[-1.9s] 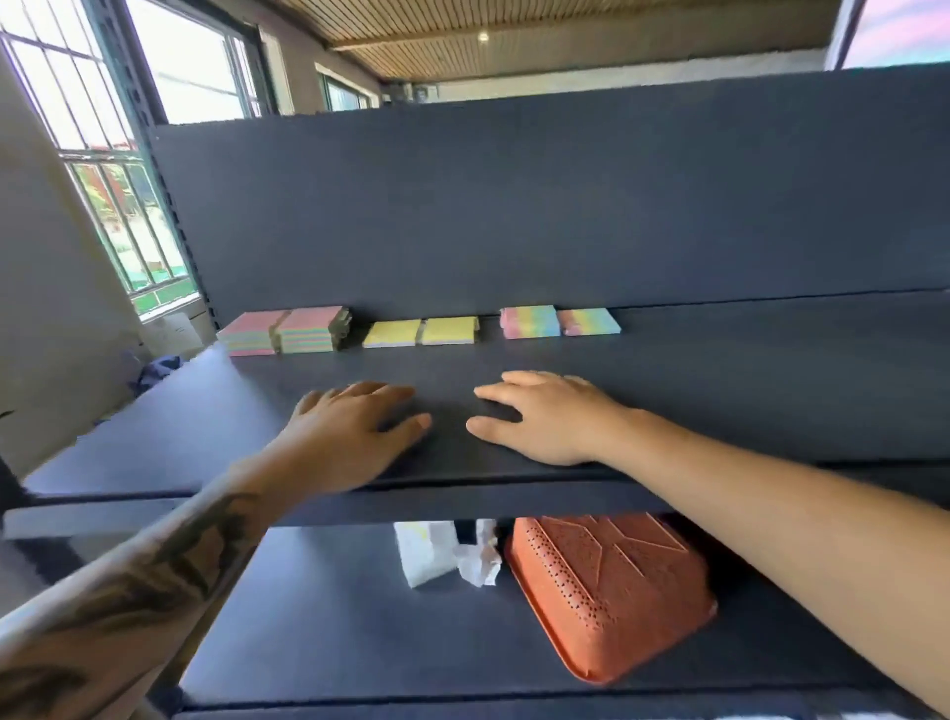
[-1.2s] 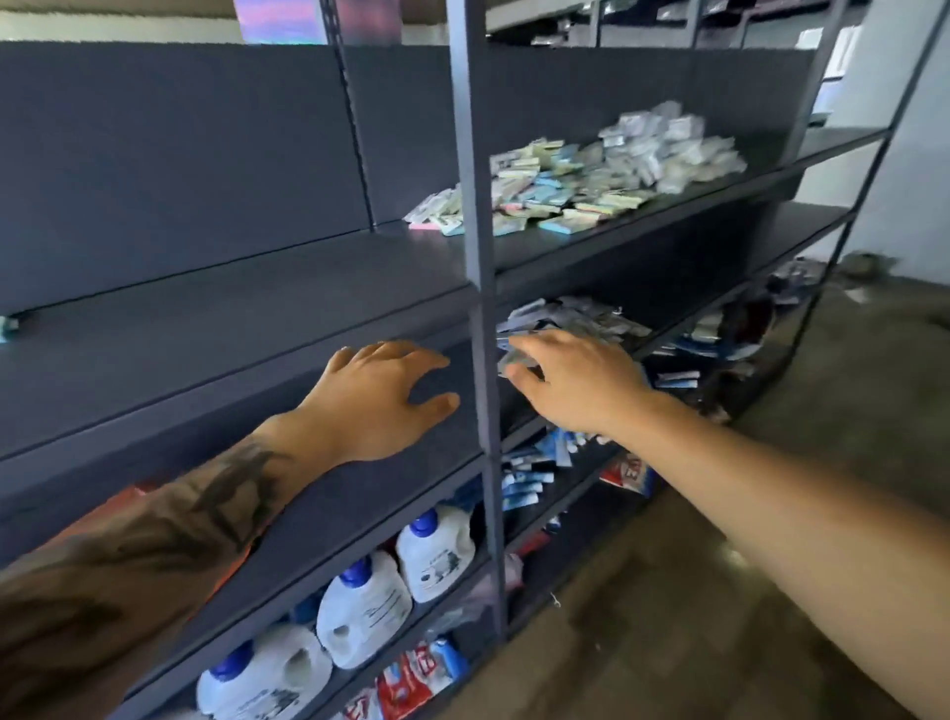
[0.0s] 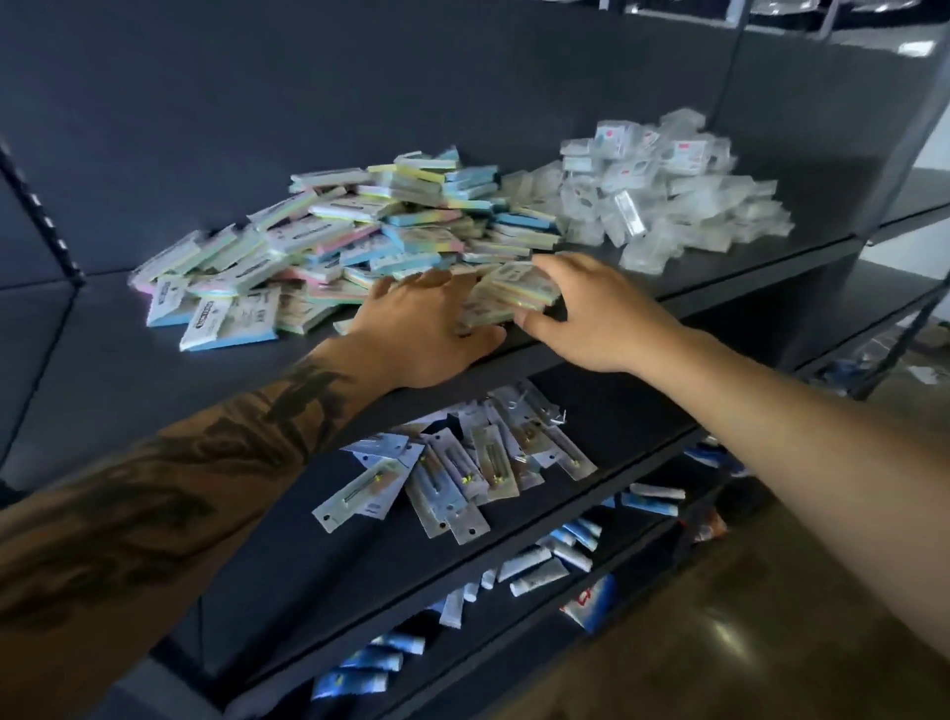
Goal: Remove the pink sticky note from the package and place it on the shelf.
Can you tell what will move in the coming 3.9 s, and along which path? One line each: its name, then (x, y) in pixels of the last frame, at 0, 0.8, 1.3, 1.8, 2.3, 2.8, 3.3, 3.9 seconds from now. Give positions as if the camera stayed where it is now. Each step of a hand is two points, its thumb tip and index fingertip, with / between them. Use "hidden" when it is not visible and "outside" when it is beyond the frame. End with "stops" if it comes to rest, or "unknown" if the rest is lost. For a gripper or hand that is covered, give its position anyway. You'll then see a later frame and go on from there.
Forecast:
pink sticky note pack: (478, 309) (473, 322) (336, 403) outside hidden hidden hidden outside
pink sticky note pack: (524, 285) (537, 294) (478, 306) outside hidden hidden outside hidden
left hand: (504, 324)/(479, 269) (506, 344)/(462, 293) (374, 441)/(322, 362) unknown
right hand: (517, 311)/(535, 255) (523, 314)/(533, 295) (455, 348)/(453, 303) outside unknown

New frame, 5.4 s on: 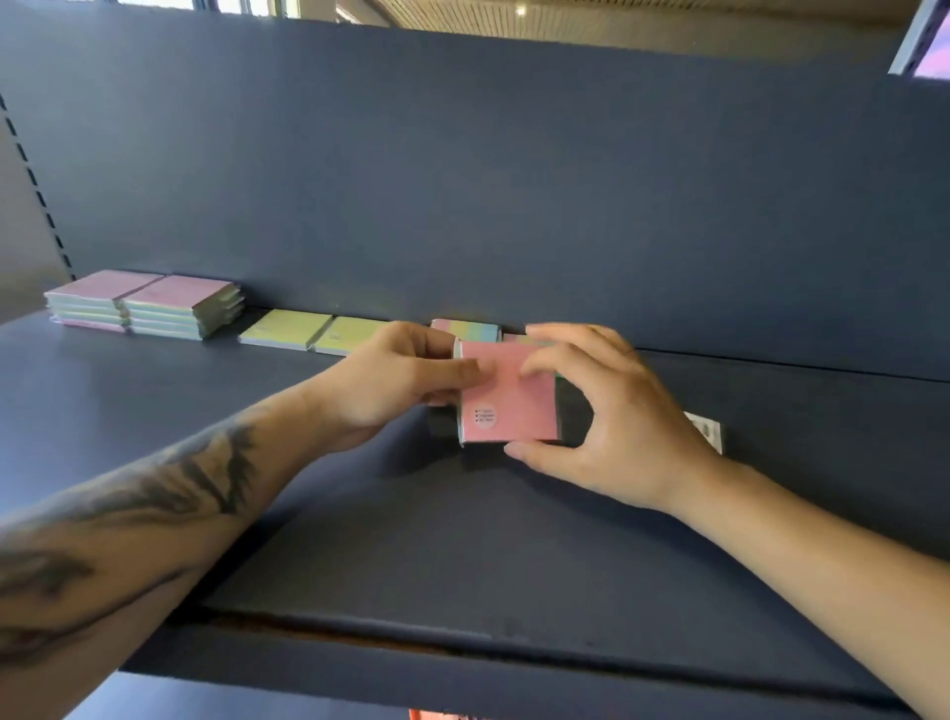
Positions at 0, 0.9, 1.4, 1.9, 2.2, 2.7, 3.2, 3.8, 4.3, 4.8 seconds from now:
pink sticky note pack: (506, 392) (86, 283) (113, 280) stops
pink sticky note pack: (698, 434) hidden hidden hidden hidden hidden (720, 429) (683, 416) (571, 433) (131, 339)
left hand: (486, 372)/(496, 377) outside/(19, 369) outside/(24, 358) outside/(23, 357) (35, 383)/(63, 352) (468, 461)/(453, 425) (636, 444)/(655, 410) (627, 379)/(622, 385) (548, 378)/(549, 389) (60, 391)/(122, 366)
right hand: (509, 459)/(518, 382) (39, 305)/(86, 271) (78, 294)/(114, 274) (77, 299)/(113, 259) (100, 324)/(109, 299) (572, 421)/(560, 406) (708, 434)/(693, 427) (673, 469)/(686, 397) (546, 499)/(563, 396) (122, 381)/(184, 323)

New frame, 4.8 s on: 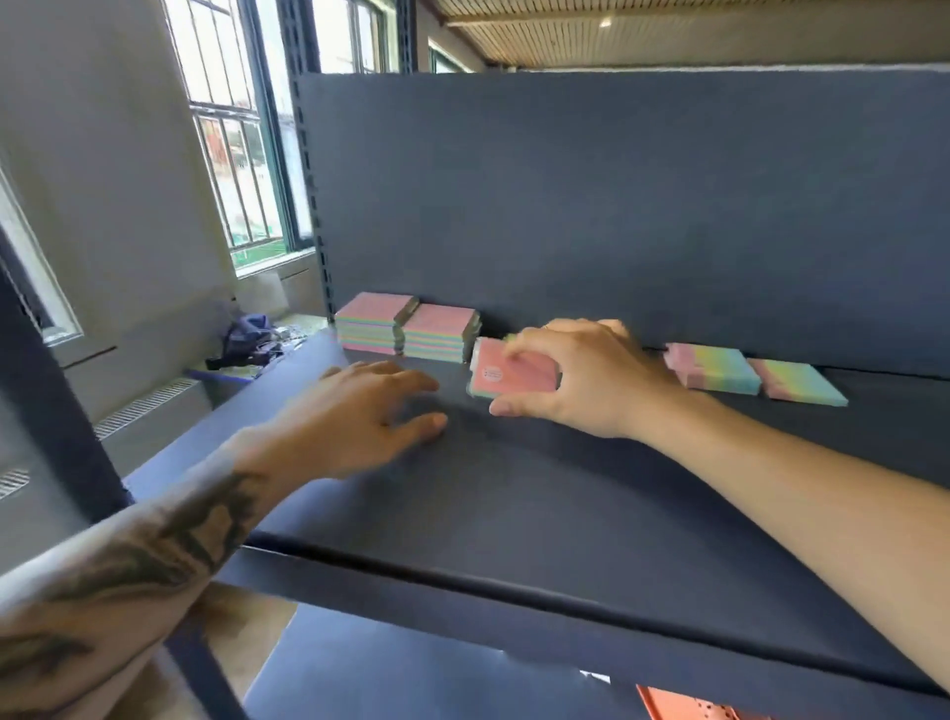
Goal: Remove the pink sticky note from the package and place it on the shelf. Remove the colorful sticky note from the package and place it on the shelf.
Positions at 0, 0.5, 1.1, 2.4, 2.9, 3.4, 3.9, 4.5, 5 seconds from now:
pink sticky note pack: (514, 370) (441, 315) (438, 314) hidden hidden hidden hidden (443, 313) (443, 313)
left hand: (446, 413)/(436, 388) (407, 408)/(405, 384) (399, 410)/(396, 388) unknown
right hand: (490, 405)/(501, 351) (415, 331)/(438, 312) (418, 336)/(438, 288) unknown

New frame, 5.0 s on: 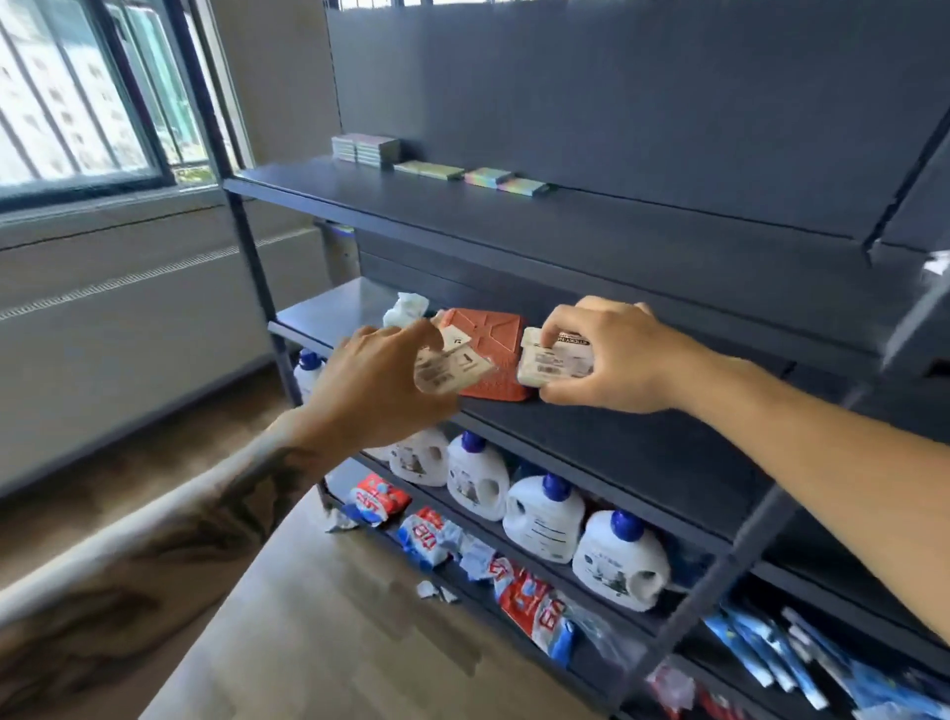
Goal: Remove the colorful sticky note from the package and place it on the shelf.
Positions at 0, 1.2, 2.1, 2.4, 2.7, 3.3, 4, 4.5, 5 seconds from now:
rainbow striped sticky note pack: (451, 364) (406, 195) (446, 170) (450, 159) (444, 163) (447, 163) (514, 170) (515, 178) (520, 181)
pink sticky note pack: (555, 359) (457, 191) (468, 195) stops
left hand: (456, 394)/(442, 347) (401, 204)/(404, 184) (435, 139)/(430, 172) (433, 159)/(445, 159) (433, 161)/(443, 163) (434, 156)/(433, 169) (436, 191)/(459, 188) (436, 192)/(459, 189) (465, 182)/(478, 164)
right hand: (540, 390)/(544, 348) (446, 206)/(458, 193) (452, 177)/(458, 171) (452, 164)/(456, 158) (444, 155)/(453, 149) (433, 178)/(456, 131) (505, 184)/(513, 164) (507, 188)/(511, 179) (512, 190)/(519, 177)

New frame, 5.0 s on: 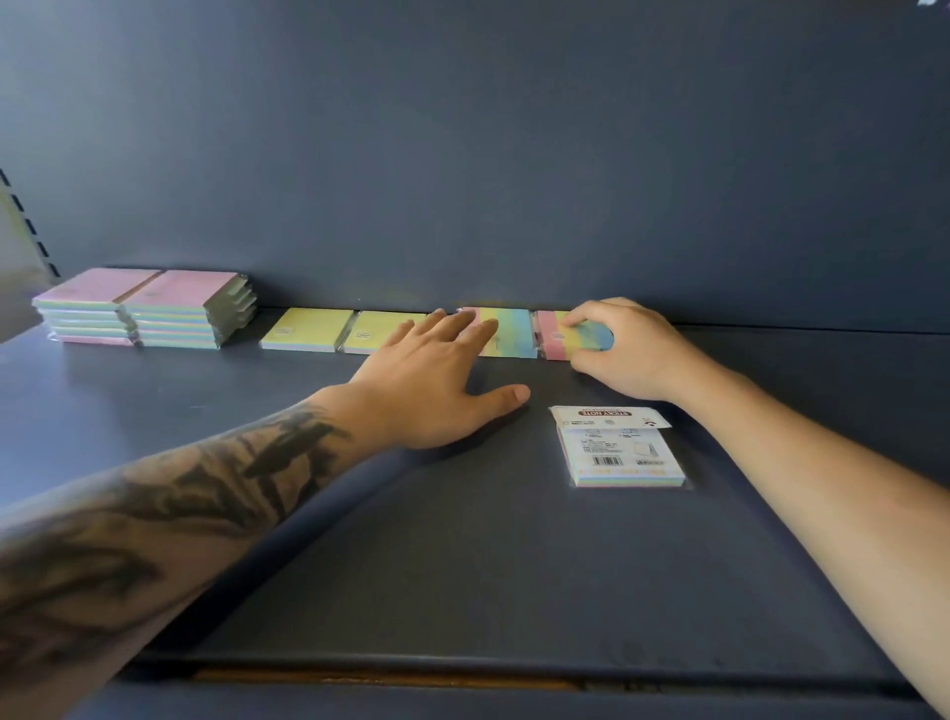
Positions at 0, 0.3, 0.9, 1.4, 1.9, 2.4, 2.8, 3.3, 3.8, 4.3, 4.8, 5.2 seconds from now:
pink sticky note pack: (617, 447) (617, 447) (617, 447) (625, 433) (608, 387) (605, 372) (532, 412) (206, 395) (68, 282) (87, 276) stops
left hand: (530, 387)/(496, 318) (532, 385)/(500, 331) (561, 389)/(536, 341) (598, 432)/(574, 440) (557, 400)/(558, 402) (564, 364)/(551, 383) (500, 364)/(492, 391) (82, 400)/(129, 397) outside/(13, 401) outside/(15, 398) outside/(12, 400) (118, 551)/(159, 462)
right hand: (573, 354)/(563, 321) (574, 354)/(564, 319) (596, 345)/(581, 316) (616, 473)/(602, 428) (624, 404)/(633, 375) (598, 421)/(611, 356) (542, 467)/(547, 396) (177, 455)/(218, 373) (35, 310)/(86, 278) (57, 298)/(98, 274) (51, 297)/(100, 248) (229, 487)/(293, 428)

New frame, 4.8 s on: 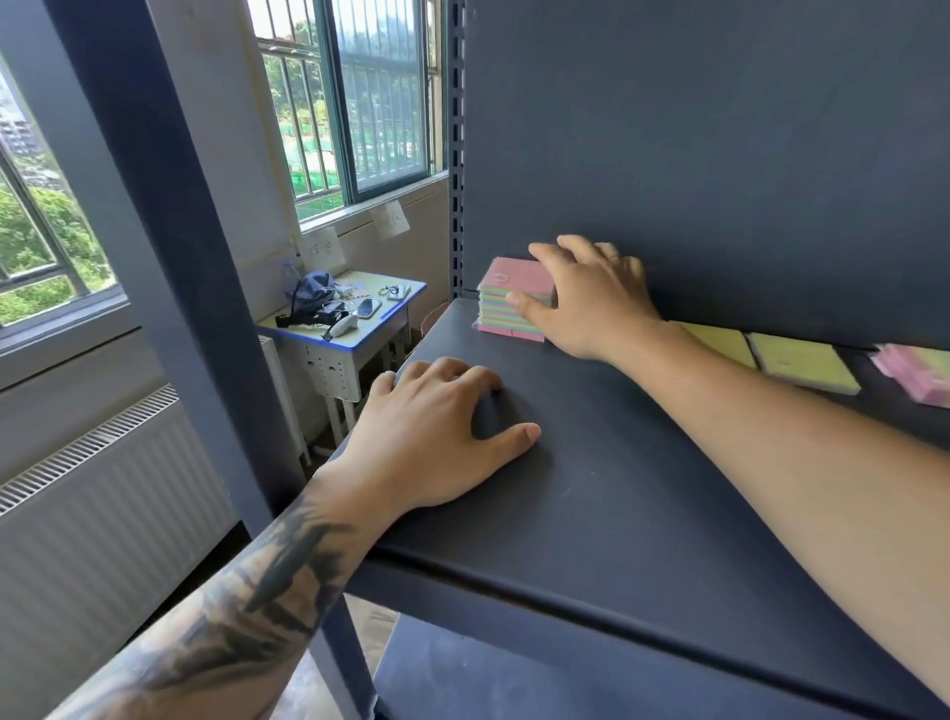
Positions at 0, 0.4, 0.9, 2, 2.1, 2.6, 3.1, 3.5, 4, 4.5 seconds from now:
left hand: (538, 425)/(498, 386) (819, 586)/(705, 479) unknown
right hand: (512, 294)/(533, 250) (836, 529)/(810, 464) unknown

